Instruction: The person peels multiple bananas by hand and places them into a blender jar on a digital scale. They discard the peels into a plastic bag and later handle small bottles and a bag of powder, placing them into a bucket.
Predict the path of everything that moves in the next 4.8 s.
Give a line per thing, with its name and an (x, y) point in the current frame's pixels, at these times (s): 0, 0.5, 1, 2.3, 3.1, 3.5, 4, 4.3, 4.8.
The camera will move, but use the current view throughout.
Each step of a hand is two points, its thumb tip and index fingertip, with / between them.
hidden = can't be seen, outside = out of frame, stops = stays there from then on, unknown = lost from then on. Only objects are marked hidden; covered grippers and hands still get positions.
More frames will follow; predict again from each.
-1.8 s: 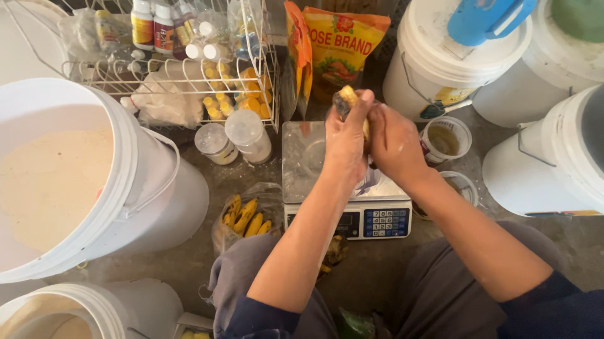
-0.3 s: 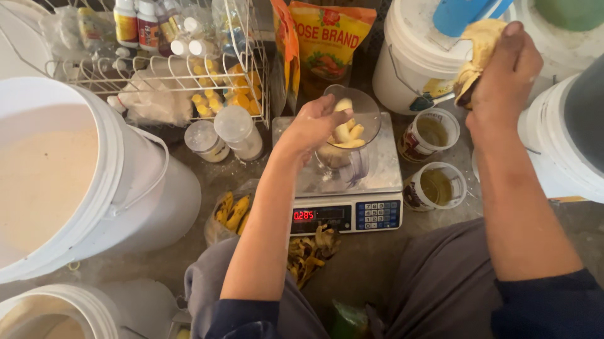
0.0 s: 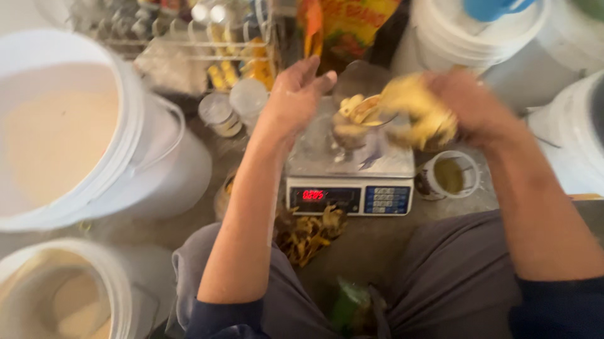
ripe banana: hidden hidden (299, 204) (378, 119) (380, 108) (326, 67) (367, 84) (383, 66) (373, 52)
left hand: (334, 73)/(315, 57) (246, 102)/(228, 80) (237, 103)/(214, 78) (372, 88)/(375, 102) (374, 86)/(388, 91) (309, 58)/(329, 53) (348, 65)/(370, 65) (386, 72)/(384, 74) (365, 62)/(370, 54)
right hand: (429, 82)/(418, 95) (341, 213)/(346, 208) (290, 210)/(301, 201) (377, 87)/(386, 89) (386, 82)/(393, 72) (398, 80)/(396, 81) (389, 68)/(384, 79) (410, 60)/(408, 71) (395, 68)/(388, 75)

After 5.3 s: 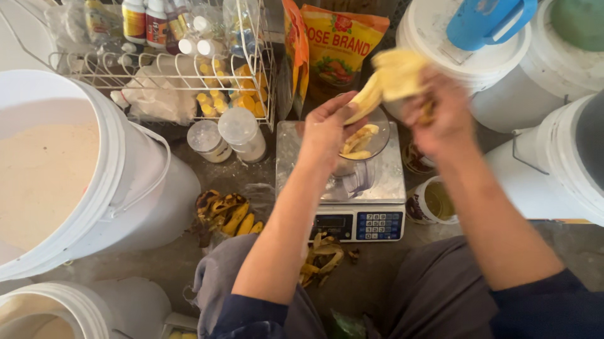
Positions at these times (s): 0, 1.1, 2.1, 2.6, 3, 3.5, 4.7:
ripe banana: hidden hidden hidden (367, 140) (368, 138) (320, 104) (354, 110)
banana peel: (403, 75) (307, 257) (307, 257) hidden hidden hidden hidden
left hand: (355, 106)/(356, 94) (202, 139)/(202, 131) (223, 140)/(221, 132) (358, 104)/(377, 140) (360, 121)/(363, 131) (301, 94)/(332, 102) (338, 95)/(359, 101)
right hand: (426, 76)/(421, 78) (258, 211)/(247, 200) (287, 246)/(273, 221) (359, 97)/(380, 101) (358, 110)/(383, 108) (357, 143)/(374, 148) (365, 98)/(375, 107)

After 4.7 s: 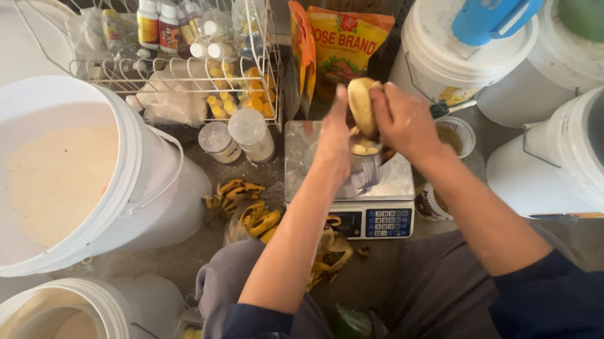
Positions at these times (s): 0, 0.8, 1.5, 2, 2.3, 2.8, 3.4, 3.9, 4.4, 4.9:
ripe banana: (362, 105) (350, 96) (342, 96) (366, 94) (364, 122) hidden hidden hidden hidden hidden
banana peel: hidden hidden (358, 80) (397, 62) (414, 72) (325, 234) (326, 234) hidden hidden hidden
pile of banana peels: (330, 254) (330, 254) (330, 254) (330, 254) (330, 254) (330, 254) (318, 249) (321, 256) (310, 257) (310, 257)
banana bunch stalk with torn peels: (233, 195) (233, 195) (233, 195) (233, 195) (233, 195) (233, 195) (233, 195) (233, 195) (216, 188) (200, 181)
left hand: (346, 90)/(367, 96) (346, 85)/(342, 83) (331, 87)/(332, 94) (353, 96)/(357, 102) (354, 106)/(337, 110) (296, 121)/(295, 120) (245, 152)/(247, 147) (246, 153)/(245, 148) (184, 145)/(190, 137) (202, 147)/(195, 142)
right hand: (373, 93)/(384, 102) (372, 99)/(366, 111) (367, 103)/(365, 95) (392, 92)/(393, 77) (412, 98)/(415, 89) (379, 254)/(376, 252) (347, 258)/(339, 243) (319, 275)/(309, 263) (222, 183)/(220, 173) (261, 173)/(247, 144)

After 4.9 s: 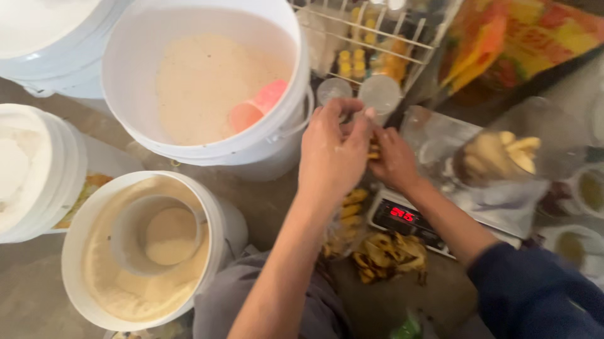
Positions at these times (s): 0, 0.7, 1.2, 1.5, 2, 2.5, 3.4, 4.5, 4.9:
ripe spotted banana: hidden hidden hidden hidden hidden hidden hidden (431, 191) (397, 180)
banana bunch stalk with torn peels: (374, 151) (376, 206) (374, 195) (334, 155) (348, 163) (349, 156) (354, 152) (311, 108) (324, 116)
left hand: (368, 114)/(354, 104) (391, 173)/(367, 152) (358, 206)/(362, 175) (319, 167)/(317, 147) (333, 176)/(329, 150) (335, 176)/(327, 148) (346, 170)/(327, 154) (313, 122)/(296, 103) (324, 132)/(307, 108)
right hand: (368, 157)/(370, 123) (399, 228)/(405, 203) (405, 224)/(402, 198) (398, 222)/(404, 201) (340, 224)/(343, 209) (333, 251)/(337, 239) (403, 170)/(410, 155) (410, 168)/(411, 154) (369, 168)/(372, 155)

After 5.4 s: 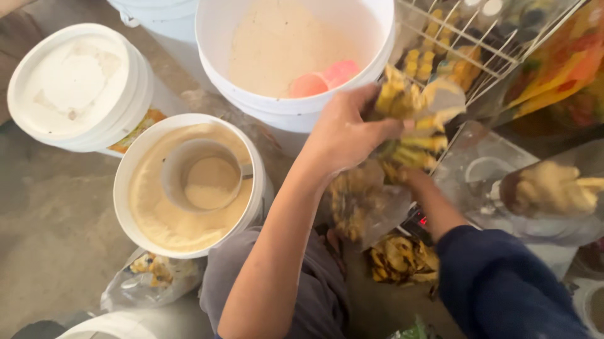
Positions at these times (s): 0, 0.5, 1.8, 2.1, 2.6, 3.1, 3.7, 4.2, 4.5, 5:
ripe spotted banana: (442, 181) (475, 159) hidden hidden (151, 26) outside outside (438, 46) outside (601, 178)
banana bunch stalk with torn peels: (412, 115) (394, 151) hidden hidden hidden hidden hidden hidden hidden hidden
clear plastic bag of bananas: (366, 202) (423, 254) (108, 121) (4, 107) (73, 85) (60, 59) (66, 54) (86, 43) (86, 43) hidden
left hand: (402, 126)/(394, 104) (397, 153)/(396, 139) (17, 101)/(14, 114) (48, 104)/(28, 107) (45, 39)/outside (179, 92)/(161, 85) (69, 49)/(37, 32) (278, 24)/outside outside outside/(590, 179)
right hand: (383, 166)/(391, 162) (471, 128)/(445, 133) outside/(180, 27) outside/(138, 12) outside outside outside outside outside outside

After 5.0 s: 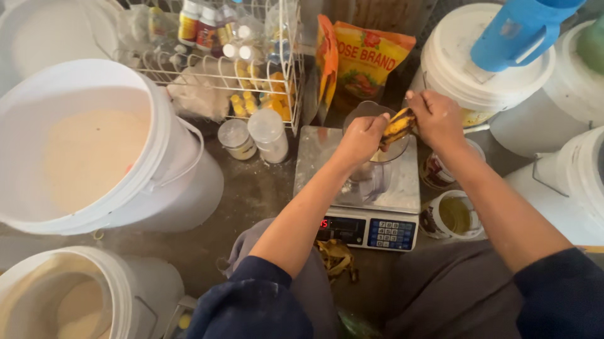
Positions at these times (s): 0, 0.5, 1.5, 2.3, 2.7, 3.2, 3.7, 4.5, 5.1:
ripe spotted banana: (397, 127) (354, 97) (378, 92) (400, 99) (392, 95) (386, 99) (369, 100) (386, 102) (366, 131)
banana peel: hidden hidden hidden hidden hidden hidden (404, 106) (391, 92) (419, 161)
left hand: (388, 113)/(392, 131) (341, 98)/(362, 103) (383, 98)/(393, 102) (403, 113)/(396, 98) (389, 105)/(376, 86) (366, 95)/(373, 84) (378, 99)/(375, 98) (385, 106)/(388, 107) (360, 104)/(345, 107)
right hand: (408, 94)/(419, 107) (381, 128)/(382, 142) (395, 101)/(388, 106) (407, 91)/(397, 103) (399, 95)/(392, 105) (397, 100)/(390, 114) (419, 86)/(404, 97) (403, 98)/(394, 105) (414, 132)/(407, 148)

